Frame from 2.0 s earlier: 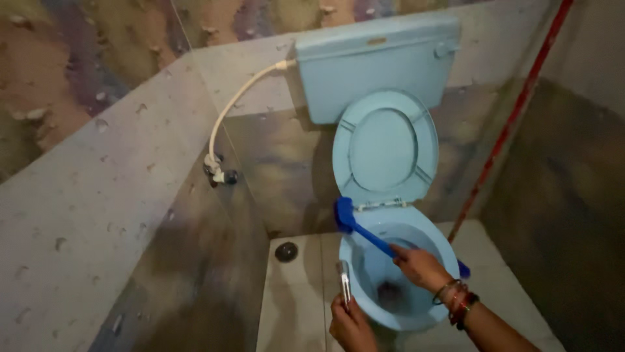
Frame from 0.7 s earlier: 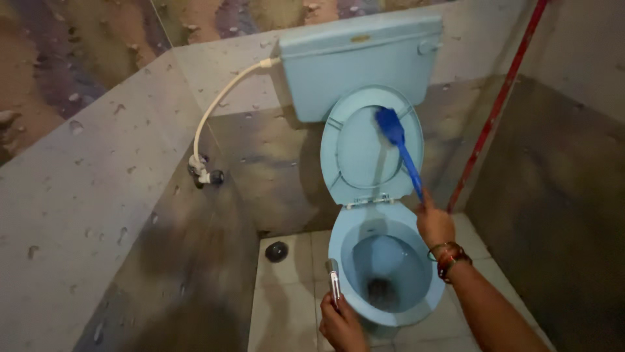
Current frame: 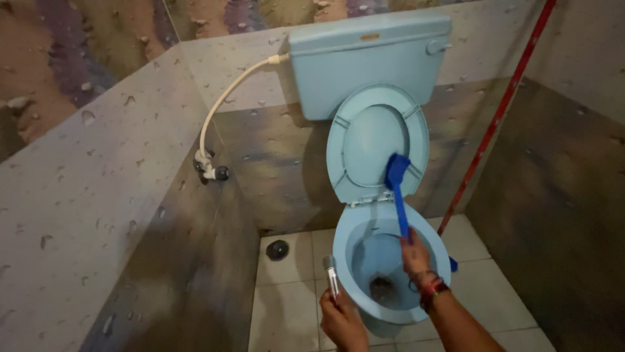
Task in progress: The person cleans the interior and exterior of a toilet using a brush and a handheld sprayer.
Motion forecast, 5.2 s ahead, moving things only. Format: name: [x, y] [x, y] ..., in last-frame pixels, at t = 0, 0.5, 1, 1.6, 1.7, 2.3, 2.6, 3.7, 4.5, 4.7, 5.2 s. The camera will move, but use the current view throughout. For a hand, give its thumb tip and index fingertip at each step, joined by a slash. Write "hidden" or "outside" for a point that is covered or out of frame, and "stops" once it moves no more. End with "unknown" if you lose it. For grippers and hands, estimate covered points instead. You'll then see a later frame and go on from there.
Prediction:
blue toilet brush: [399, 200] [372, 257] [377, 252] [372, 255] [373, 249] [364, 276] [347, 297] [338, 251] [366, 246] [353, 244] [352, 239]
chrome handheld sprayer with hose: [332, 279] [345, 285] [386, 290] [442, 308] [445, 308] [463, 267] [454, 265] [444, 271] [433, 287] [438, 279] [453, 262]
left hand: [337, 292]/[332, 288] [355, 300]/[339, 288] [387, 309]/[392, 303] [420, 305]/[428, 306] [423, 308]/[429, 306] [363, 334]/[355, 335] [345, 341]/outside [346, 287]/[339, 289] [369, 279]/[361, 284] [361, 278]/[353, 284] [355, 276]/[347, 282]
right hand: [401, 231]/[410, 220] [409, 298]/[409, 283] [402, 305]/[401, 284] [421, 337]/[423, 316] [424, 335]/[424, 313] [457, 277]/[450, 283] [448, 276]/[443, 284] [442, 281]/[437, 290] [432, 298]/[431, 307] [438, 290]/[436, 299] [452, 276]/[447, 286]

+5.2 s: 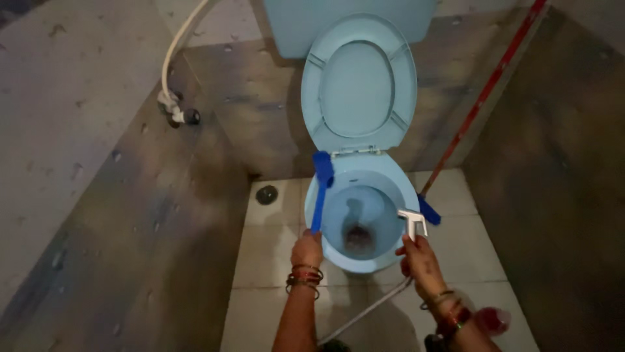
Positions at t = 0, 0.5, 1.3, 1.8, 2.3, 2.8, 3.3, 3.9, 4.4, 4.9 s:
blue toilet brush: [319, 198] [331, 221] [287, 241] [314, 245] [315, 218] [333, 215] [369, 216] [306, 263] [310, 217] [291, 237]
chrome handheld sprayer with hose: [412, 225] [411, 231] [390, 237] [385, 245] [381, 247] [391, 239] [403, 238] [391, 244] [381, 236] [386, 240]
left hand: [318, 234]/[312, 240] [324, 251]/[319, 253] [284, 284]/[278, 290] [308, 286]/[301, 291] [310, 255]/[303, 256] [325, 248]/[320, 251] [358, 249]/[350, 250] [296, 305]/[288, 310] [308, 259]/[302, 262] [293, 279]/[288, 282]
right hand: [408, 239]/[404, 248] [406, 241]/[403, 251] [386, 249]/[383, 255] [382, 256]/[382, 263] [375, 264]/[375, 265] [387, 257]/[386, 252] [395, 255]/[394, 253] [386, 264]/[384, 255] [376, 254]/[375, 247] [381, 257]/[379, 255]

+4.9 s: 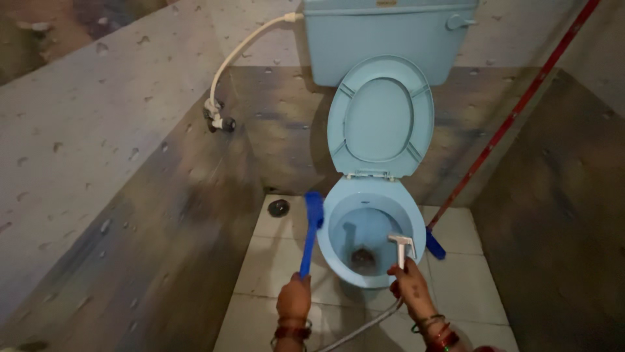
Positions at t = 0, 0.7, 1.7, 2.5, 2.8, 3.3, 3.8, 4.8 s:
blue toilet brush: [311, 239] [341, 213] [378, 217] [324, 215] [351, 221] [345, 213] stops
left hand: [309, 277]/[303, 280] [335, 246]/[328, 248] [364, 250]/[358, 252] [322, 248]/[316, 253] [340, 254]/[336, 258] [339, 247]/[332, 246] [340, 247]/[333, 250] [334, 249]/[329, 254]
right hand: [395, 266]/[393, 265] [397, 266]/[396, 267] [396, 269]/[394, 273] [394, 271]/[398, 264] [389, 270]/[398, 260] [398, 265]/[406, 262] [385, 269]/[393, 261] [390, 265]/[397, 263]

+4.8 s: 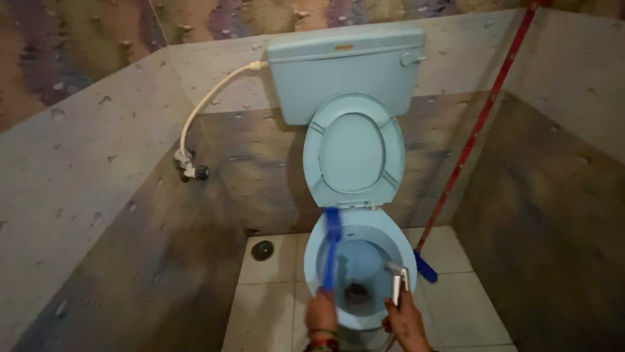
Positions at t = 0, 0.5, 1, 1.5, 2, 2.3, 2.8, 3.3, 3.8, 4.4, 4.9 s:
blue toilet brush: [331, 251] [337, 250] [338, 253] [307, 249] [317, 247] [316, 247] [314, 249] [323, 253] [325, 246] [353, 238] [369, 248]
chrome handheld sprayer with hose: [398, 282] [406, 279] [406, 279] [403, 282] [405, 285] [397, 283] [399, 288] [400, 292] [391, 290] [351, 285] [339, 292]
left hand: [329, 289]/[324, 294] [337, 289]/[330, 292] [334, 291]/[326, 294] [311, 284]/[305, 288] [322, 284]/[313, 285] [318, 283]/[311, 285] [316, 286]/[311, 289] [320, 292]/[313, 292] [326, 285]/[321, 287] [366, 291]/[362, 298] [359, 299]/[363, 303]
right hand: [387, 298]/[394, 295] [394, 295]/[402, 292] [394, 295]/[405, 283] [391, 297]/[404, 286] [395, 300]/[405, 284] [390, 301]/[400, 285] [392, 303]/[403, 287] [392, 307]/[403, 291] [385, 308]/[390, 294] [364, 311]/[364, 293] [361, 311]/[356, 297]

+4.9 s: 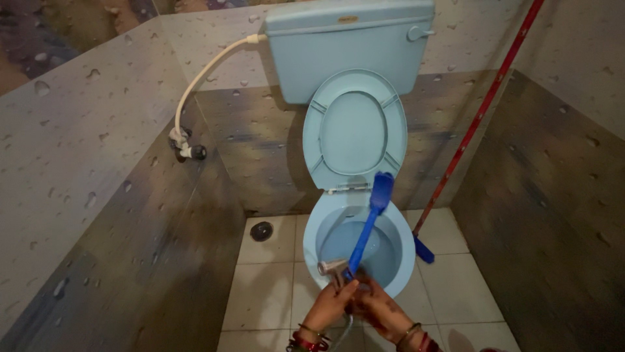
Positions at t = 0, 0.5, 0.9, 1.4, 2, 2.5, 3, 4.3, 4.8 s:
blue toilet brush: [366, 231] [371, 222] [412, 225] [344, 243] [374, 223] [341, 241] [364, 231] [348, 242] [363, 230]
chrome handheld sprayer with hose: [335, 274] [340, 281] [328, 281] [318, 267] [324, 269] [326, 261] [321, 260] [326, 259] [327, 260]
left hand: [356, 281]/[359, 284] [362, 289]/[359, 288] [338, 301]/[324, 294] [311, 280]/[315, 276] [331, 284]/[321, 277] [327, 279]/[319, 268] [321, 278]/[320, 273] [326, 278]/[323, 273] [327, 280]/[324, 274]
right hand: [358, 293]/[352, 279] [368, 274]/[362, 269] [413, 264]/[422, 255] [364, 277]/[366, 260] [388, 264]/[391, 246] [368, 274]/[367, 256] [382, 266]/[383, 252] [372, 282]/[370, 259] [385, 267]/[385, 251]

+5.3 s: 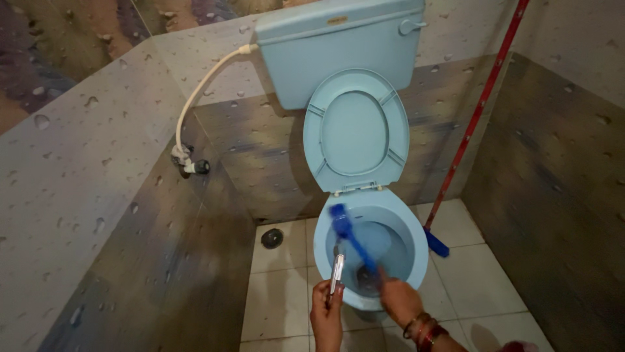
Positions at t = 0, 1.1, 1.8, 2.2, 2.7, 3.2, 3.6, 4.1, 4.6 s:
blue toilet brush: [356, 245] [361, 247] [354, 258] [353, 267] [363, 282] [360, 282] [353, 259] [358, 253] [358, 275]
chrome handheld sprayer with hose: [337, 271] [339, 274] [340, 274] [332, 270] [316, 270] [322, 271] [330, 270] stops
left hand: [340, 290]/[335, 283] [341, 290]/[335, 284] [341, 290]/[336, 285] [331, 291]/[329, 284] [320, 289]/[316, 285] [324, 290]/[322, 286] [331, 289]/[327, 284] stops
right hand: [386, 286]/[381, 263] [390, 281]/[387, 261] [383, 298]/[380, 273] [390, 303]/[381, 278] [401, 321]/[389, 297] [396, 321]/[389, 300] [377, 295]/[376, 273] [382, 295]/[378, 274] [374, 297]/[375, 285]

